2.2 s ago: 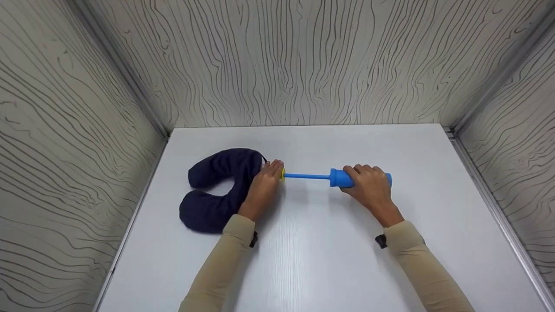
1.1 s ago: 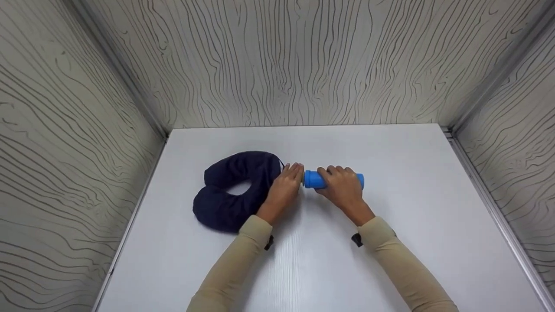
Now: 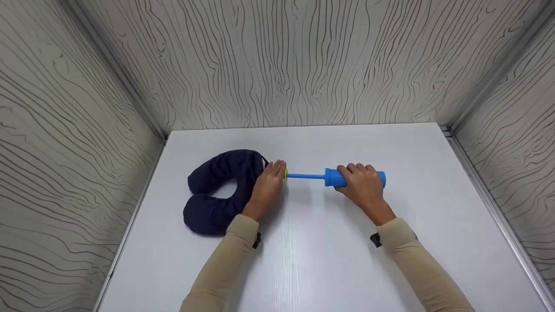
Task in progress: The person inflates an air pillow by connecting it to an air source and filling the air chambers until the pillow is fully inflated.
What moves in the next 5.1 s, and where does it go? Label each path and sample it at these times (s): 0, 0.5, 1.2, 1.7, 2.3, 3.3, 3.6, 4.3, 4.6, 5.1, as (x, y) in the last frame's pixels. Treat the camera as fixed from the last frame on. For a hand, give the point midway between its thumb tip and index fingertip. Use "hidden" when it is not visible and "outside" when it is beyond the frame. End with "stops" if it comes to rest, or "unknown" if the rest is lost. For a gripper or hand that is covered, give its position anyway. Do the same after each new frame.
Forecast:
blue hand pump with yellow nozzle: (335, 178) (316, 178) (322, 177) (342, 177) (331, 181) (325, 179) (336, 178) (329, 179) (316, 178) (303, 178)
left hand: (288, 176) (300, 179) (295, 178) (286, 179) (300, 181) (297, 179) (288, 177) (289, 177) stops
right hand: (343, 184) (326, 186) (332, 185) (351, 184) (339, 188) (335, 186) (346, 184) (337, 186) (324, 185) (312, 185)

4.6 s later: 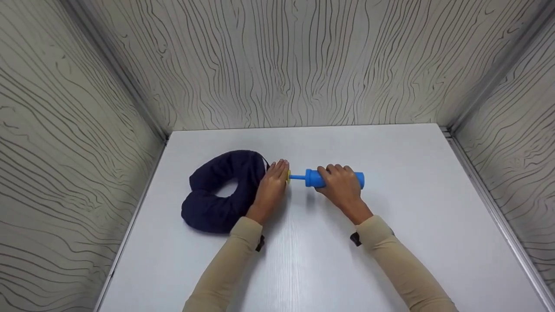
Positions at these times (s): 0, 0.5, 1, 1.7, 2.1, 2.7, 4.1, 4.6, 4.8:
blue hand pump with yellow nozzle: (316, 179) (302, 178) (326, 175) (332, 176) (318, 177) (308, 178) (325, 181) (310, 181) (313, 181)
right hand: (324, 185) (312, 185) (336, 183) (344, 184) (329, 185) (320, 186) (336, 188) (322, 189) (325, 188)

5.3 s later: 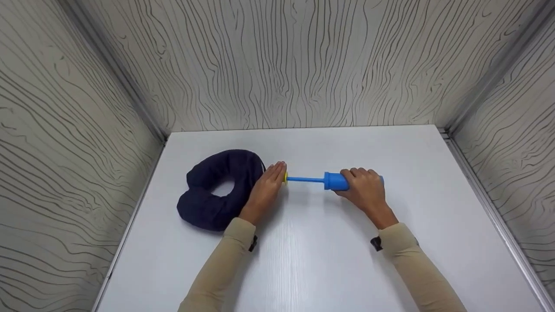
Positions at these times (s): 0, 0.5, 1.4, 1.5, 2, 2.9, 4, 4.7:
navy U-shaped air pillow: (242, 182) (244, 183) (255, 183) (253, 182) (243, 181) (249, 183) (243, 181) (244, 182)
blue hand pump with yellow nozzle: (334, 181) (331, 182) (312, 184) (317, 183) (336, 181) (321, 183) (330, 182) (327, 185)
left hand: (287, 180) (290, 182) (302, 183) (301, 182) (287, 178) (296, 181) (288, 180) (290, 181)
right hand: (344, 189) (340, 190) (324, 192) (327, 191) (346, 189) (331, 190) (340, 190) (336, 191)

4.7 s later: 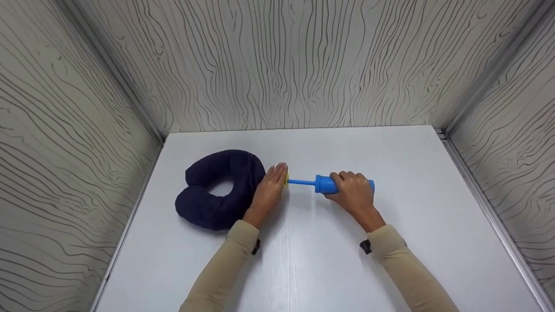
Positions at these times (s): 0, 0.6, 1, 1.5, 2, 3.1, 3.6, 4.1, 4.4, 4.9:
blue hand pump with yellow nozzle: (325, 185) (307, 184) (318, 183) (334, 183) (327, 182) (312, 181) (329, 180) (333, 181) (324, 181) (312, 183)
left hand: (288, 181) (298, 183) (293, 181) (283, 180) (285, 181) (298, 180) (285, 178) (282, 179) (287, 178) (299, 181)
right hand: (334, 191) (318, 192) (327, 191) (343, 190) (336, 189) (322, 188) (338, 187) (343, 187) (333, 187) (321, 191)

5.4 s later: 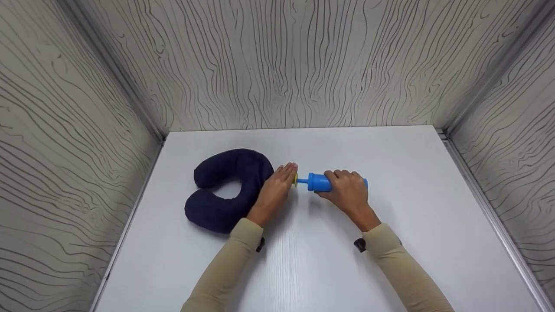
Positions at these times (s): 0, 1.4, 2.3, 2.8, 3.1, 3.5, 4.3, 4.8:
navy U-shaped air pillow: (250, 182) (242, 183) (252, 184) (242, 183) (237, 183) (235, 184) (251, 185) (255, 186)
blue hand pump with yellow nozzle: (318, 182) (323, 185) (313, 183) (325, 183) (332, 181) (335, 183) (316, 185) (313, 187)
left hand: (297, 181) (288, 181) (300, 181) (289, 180) (283, 179) (281, 180) (299, 183) (304, 186)
right hand: (328, 190) (331, 192) (323, 190) (334, 190) (342, 189) (344, 190) (323, 192) (322, 194)

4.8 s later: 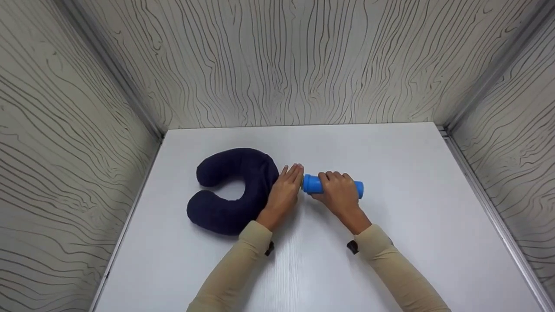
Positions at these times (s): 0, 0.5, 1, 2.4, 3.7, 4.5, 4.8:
blue hand pump with yellow nozzle: (313, 185) (313, 184) (311, 185) (314, 183) (318, 183) (319, 192) (321, 193)
left hand: (304, 184) (304, 184) (296, 182) (273, 180) (277, 184) stops
right hand: (322, 192) (314, 189) (306, 190) (307, 188) (311, 188) (312, 196) (313, 197)

